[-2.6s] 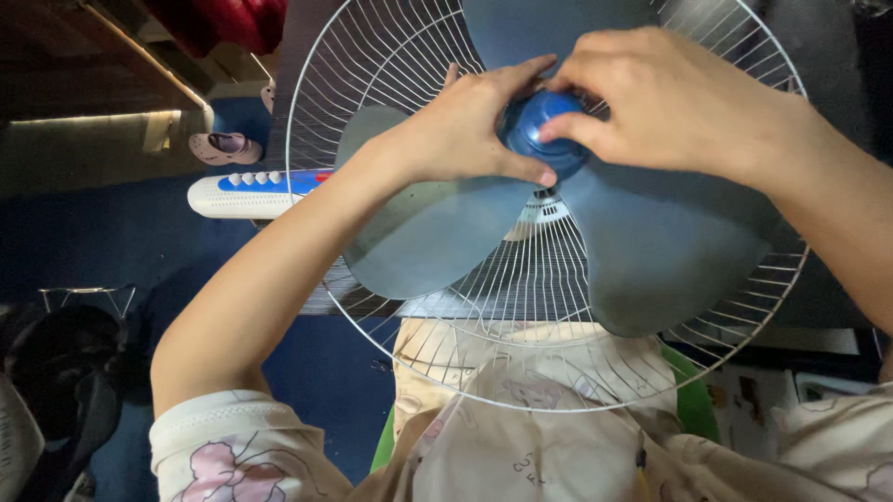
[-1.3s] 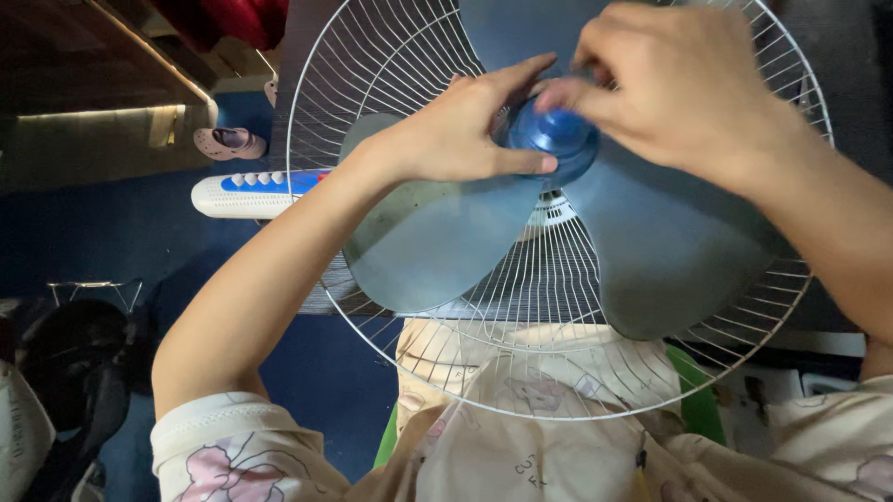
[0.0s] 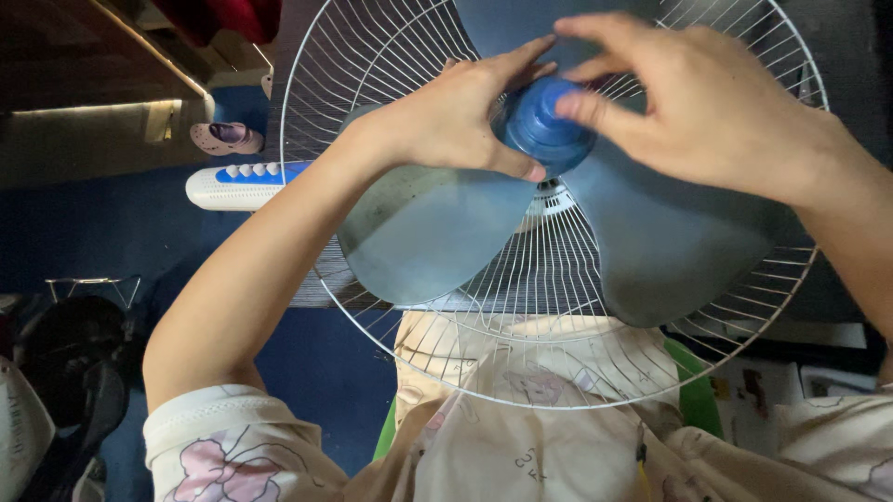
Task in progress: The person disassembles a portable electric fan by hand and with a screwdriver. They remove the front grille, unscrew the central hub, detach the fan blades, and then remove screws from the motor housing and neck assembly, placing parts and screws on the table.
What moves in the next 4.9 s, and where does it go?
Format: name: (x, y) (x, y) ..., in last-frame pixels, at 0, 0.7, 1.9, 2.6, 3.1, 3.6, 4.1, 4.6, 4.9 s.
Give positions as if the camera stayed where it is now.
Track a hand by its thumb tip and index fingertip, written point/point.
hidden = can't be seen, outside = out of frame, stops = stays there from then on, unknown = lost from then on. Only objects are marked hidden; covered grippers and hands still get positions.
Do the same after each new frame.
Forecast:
blue blade cap: (560, 105) (562, 103) (556, 118) (564, 110) (564, 121) (561, 132) (562, 132) (576, 132) (573, 136)
left hand: (533, 182)/(546, 27) (531, 184)/(545, 31) (530, 186)/(548, 24) (524, 190)/(530, 20) (531, 196)/(542, 34) (527, 197)/(528, 35) (540, 194)/(534, 19) (425, 441)/(409, 433) (412, 431)/(393, 431)
right hand: (571, 112)/(574, 26) (572, 125)/(569, 69) (575, 138)/(531, 119) (594, 123)/(535, 58) (568, 129)/(516, 42) (560, 134)/(509, 14) (538, 151)/(496, 64) (538, 153)/(566, 110) (535, 159)/(573, 111)

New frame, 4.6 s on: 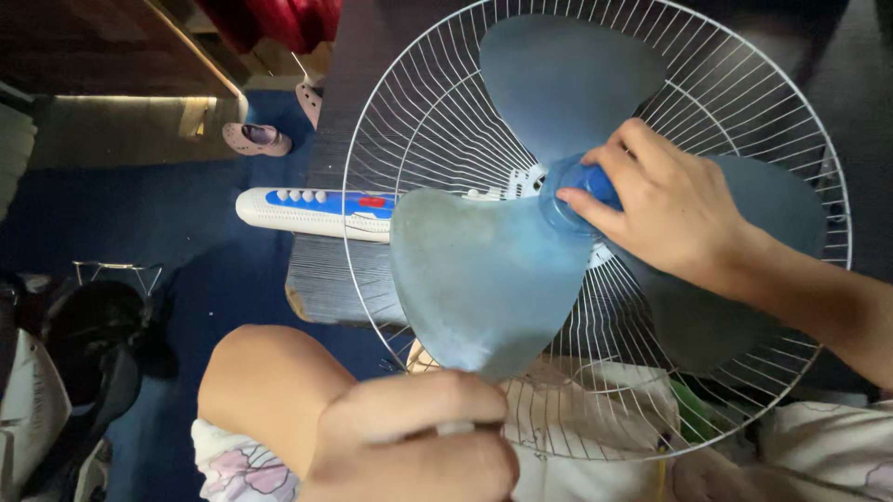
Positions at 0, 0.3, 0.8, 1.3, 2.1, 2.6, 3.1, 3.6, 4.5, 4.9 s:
blue blade cap: (597, 183) (594, 187) (596, 192) (578, 189) (557, 158) (520, 44) (478, 56) (482, 64) (486, 84) (482, 81)
blue three-blade fan propeller: (575, 206) (575, 206) (579, 214) (572, 202) (551, 178) (529, 82) (499, 94) (507, 102) (507, 117) (501, 114)
white wire fan grille: (579, 230) (579, 230) (579, 230) (579, 230) (557, 212) (550, 119) (519, 143) (519, 146) (537, 163) (534, 155)
white fan body with motor and control panel: (349, 215) (349, 215) (349, 215) (349, 215) (349, 215) (417, 213) (457, 231) (440, 258) (433, 288) (430, 290)
black-handled screwdriver: hidden hidden hidden hidden hidden (731, 178) (691, 166) (622, 249) (537, 305) (536, 307)
left hand: (473, 460)/(463, 451) (459, 451)/(443, 449) (576, 289)/(545, 162) (554, 238)/(557, 152) (406, 248)/(384, 182) (414, 246)/(390, 214) (455, 270)/(412, 251) (479, 251)/(468, 203) (490, 266)/(484, 243) (487, 264)/(484, 241)
right hand: (569, 204)/(597, 169) (566, 209)/(603, 171) (576, 216)/(599, 180) (601, 211)/(585, 165) (692, 403)/(732, 378) (784, 67)/(817, 31) (678, 174)/(677, 145) (622, 259)/(632, 259) (506, 320)/(531, 291) (507, 324)/(529, 296)

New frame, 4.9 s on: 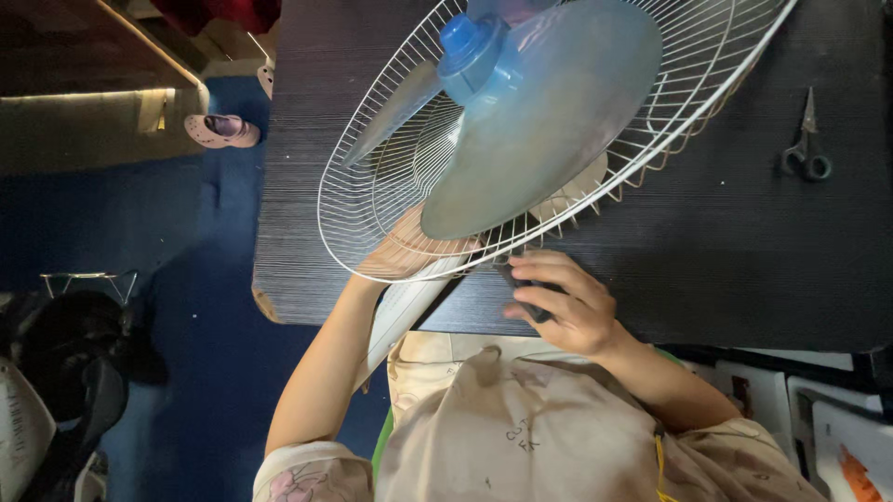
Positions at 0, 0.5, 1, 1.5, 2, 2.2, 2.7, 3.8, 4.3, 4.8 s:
blue blade cap: (459, 36) (466, 23) (591, 152) (563, 147) (574, 158) (571, 165) (572, 163) (576, 182) (586, 170) (582, 169)
blue three-blade fan propeller: (483, 77) (486, 62) (580, 173) (553, 170) (561, 180) (554, 180) (552, 179) (553, 193) (561, 182) (561, 184)
white wire fan grille: (523, 132) (524, 127) (589, 221) (583, 225) stops
white fan body with motor and control panel: (416, 289) (401, 274) (424, 236) (282, 242) stops
black-handled screwdriver: (527, 290) (732, 193) (764, 219) hidden hidden hidden hidden hidden hidden hidden
left hand: (474, 248)/(469, 220) (454, 247)/(450, 211) (438, 272)/(442, 200) (268, 183)/(256, 131) (558, 250)/(559, 87) (549, 246)/(547, 108) (555, 245)/(585, 128) (547, 245)/(563, 111) (556, 242)/(558, 110) (555, 243)/(556, 108)
right hand: (499, 315)/(522, 289) (725, 202)/(735, 201) (741, 201)/(759, 189) (842, 197)/(852, 181) (620, 192)/(571, 144) (590, 192)/(553, 164) outside (591, 202)/(555, 165) (591, 159)/(609, 113) (603, 150)/(613, 99)

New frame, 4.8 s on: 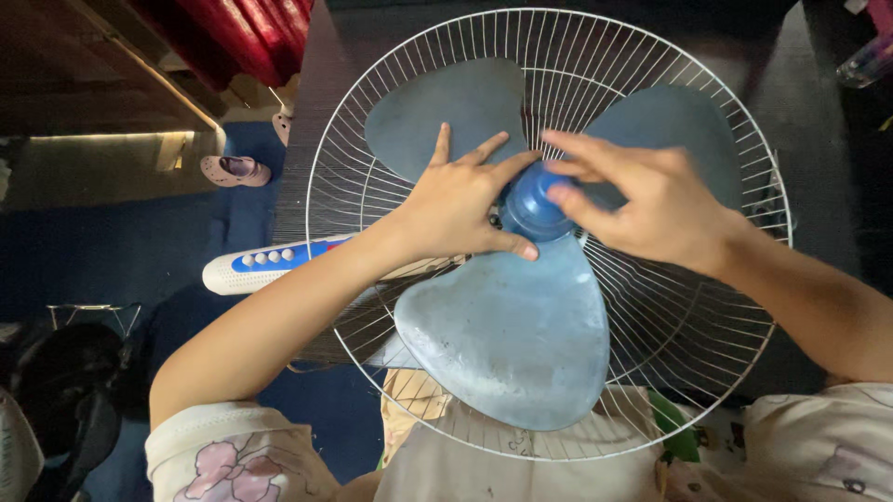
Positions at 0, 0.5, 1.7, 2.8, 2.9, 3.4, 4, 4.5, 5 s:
blue blade cap: (550, 188) (543, 193) (726, 157) stops
blue three-blade fan propeller: (539, 211) (537, 214) (226, 6) (375, 86) stops
white wire fan grille: (544, 231) (544, 231) (544, 231) (544, 231) (544, 231) (544, 231) (541, 216) stops
left hand: (535, 260)/(532, 148) (535, 262)/(531, 154) outside (385, 204)/(393, 190) (373, 213)/(373, 202) (483, 245)/(477, 163) (487, 292)/(508, 178) (485, 293)/(511, 186) (480, 290)/(508, 205)
right hand: (567, 173)/(570, 132) (546, 220)/(527, 160) (747, 186)/(769, 162) (665, 244)/(678, 227) (714, 237)/(709, 234) (531, 249)/(542, 163) (553, 246)/(514, 200) (552, 215)/(524, 185) (567, 195)/(539, 181)

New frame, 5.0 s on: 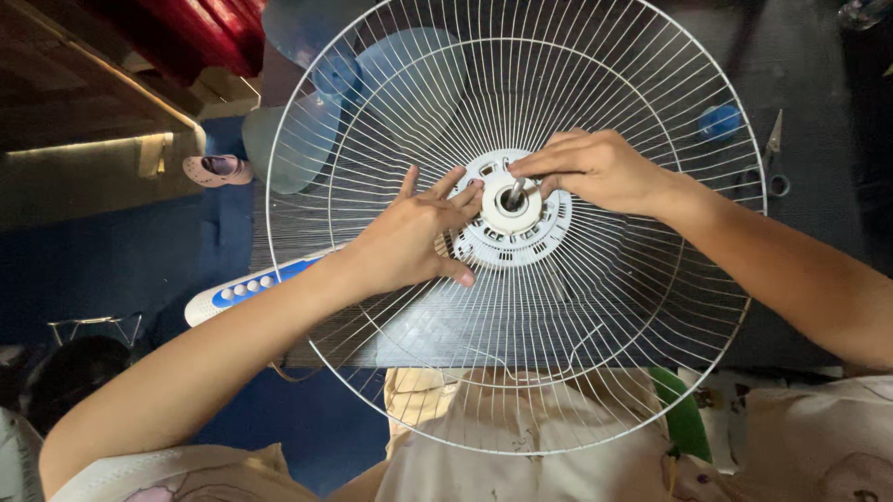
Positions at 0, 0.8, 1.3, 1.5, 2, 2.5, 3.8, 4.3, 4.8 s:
left hand: (463, 292)/(485, 200) (476, 287)/(486, 194) (478, 286)/(479, 203) (477, 287)/(488, 167) (475, 292)/(491, 171) (468, 292)/(482, 167) (469, 297)/(485, 174) (469, 293)/(485, 170) (453, 264)/(454, 129)
right hand: (547, 183)/(516, 172) (532, 186)/(521, 175) (554, 212)/(517, 164) (536, 191)/(513, 158) (527, 250)/(497, 151) (532, 251)/(508, 124) (533, 257)/(499, 150) (530, 258)/(495, 153) (523, 243)/(491, 170)

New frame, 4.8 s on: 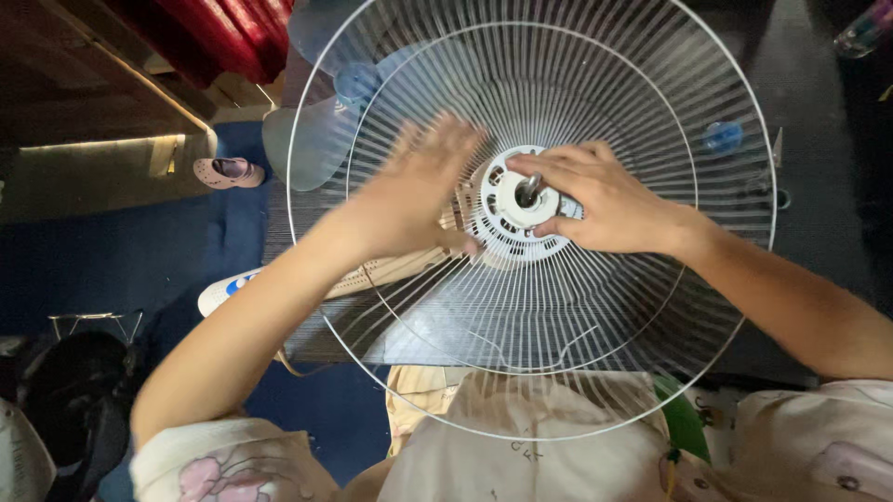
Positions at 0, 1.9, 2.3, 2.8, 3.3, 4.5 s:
white wire fan grille: (527, 206) (292, 32) (332, 98) (338, 104) (364, 97) (364, 97)
white fan body with motor and control panel: (391, 268) (391, 268) (391, 268) (391, 268) (422, 237) (413, 325)
white plastic locking nut: (527, 198) hidden (692, 192) (678, 199) stops
black-handled screwdriver: hidden (556, 272) (556, 272) (556, 272) (563, 270) (602, 288)
left hand: (471, 257)/(480, 125) (174, 153)/(218, 132) (221, 174)/(251, 169) (256, 179)/(221, 173) (454, 261)/(410, 185) (512, 354)/(490, 278)

